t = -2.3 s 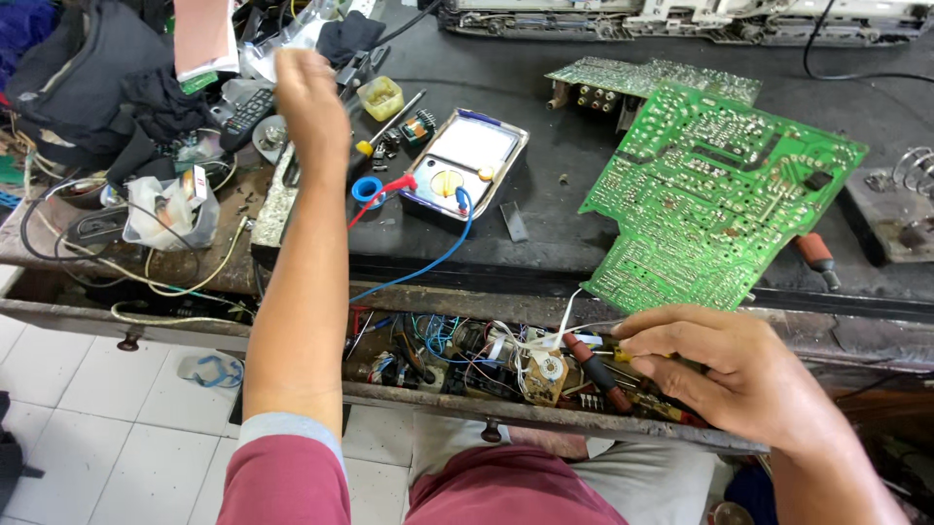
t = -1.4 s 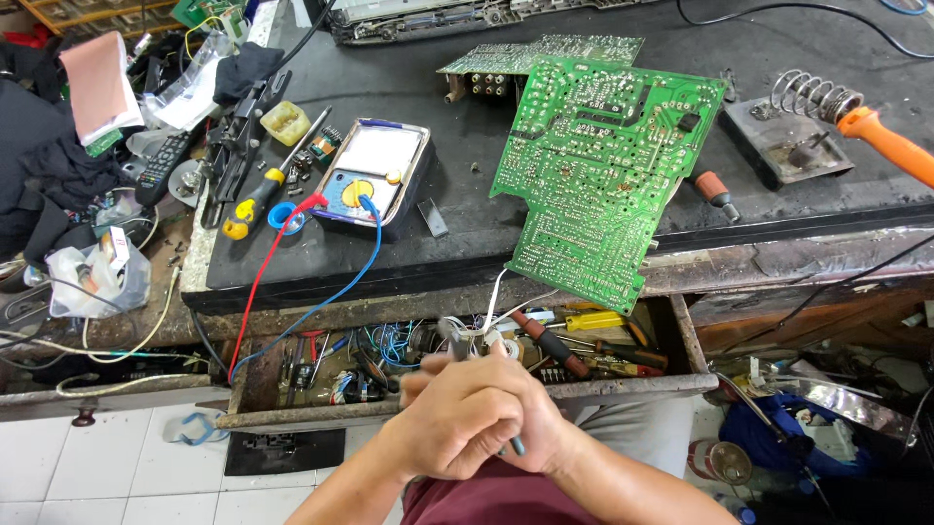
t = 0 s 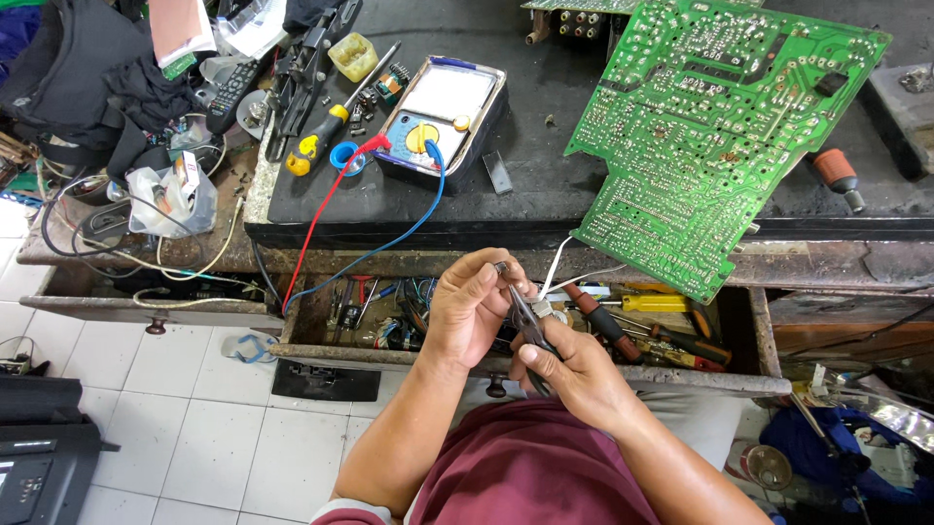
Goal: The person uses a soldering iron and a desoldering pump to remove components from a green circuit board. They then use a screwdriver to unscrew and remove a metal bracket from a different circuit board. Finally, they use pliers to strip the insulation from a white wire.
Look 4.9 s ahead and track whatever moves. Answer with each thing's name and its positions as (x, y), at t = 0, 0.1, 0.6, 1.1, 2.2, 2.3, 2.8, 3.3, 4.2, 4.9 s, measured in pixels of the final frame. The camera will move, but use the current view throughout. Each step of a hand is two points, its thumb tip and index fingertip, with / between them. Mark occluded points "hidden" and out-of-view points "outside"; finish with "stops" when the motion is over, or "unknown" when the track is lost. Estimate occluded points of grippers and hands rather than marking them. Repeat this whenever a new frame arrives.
tiny electronic component: (501, 268) (504, 269) (513, 275) (517, 286) hidden hidden (510, 295) (504, 289) hidden (511, 290)
left hand: (494, 272)/(505, 253) (495, 273)/(508, 252) (508, 281)/(519, 263) (516, 289)/(526, 277) (506, 289)/(520, 270) (509, 287)/(520, 277) (508, 291)/(511, 281) (498, 286)/(501, 277) (504, 297)/(509, 288) (506, 291)/(514, 280)
right hand: (518, 345)/(511, 360) (518, 344)/(513, 361) (514, 347)/(505, 363) (518, 347)/(511, 365) (523, 338)/(527, 359) (525, 337)/(537, 351) (522, 328)/(545, 328) (524, 338)/(524, 325) (526, 340)/(533, 339) (523, 332)/(521, 346)

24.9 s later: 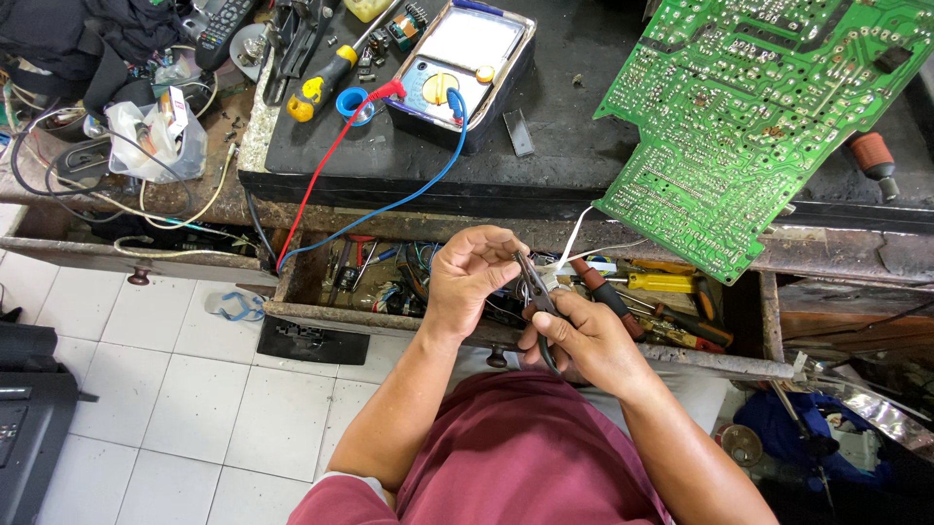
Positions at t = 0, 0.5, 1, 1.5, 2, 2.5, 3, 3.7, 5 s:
left hand: (521, 268)/(509, 235) (521, 273)/(514, 241) (518, 264)/(520, 249) (514, 263)/(518, 246) (517, 273)/(512, 254) (521, 276)/(518, 260) (518, 275)/(513, 260) (516, 271)/(519, 258) (508, 257)/(512, 245)

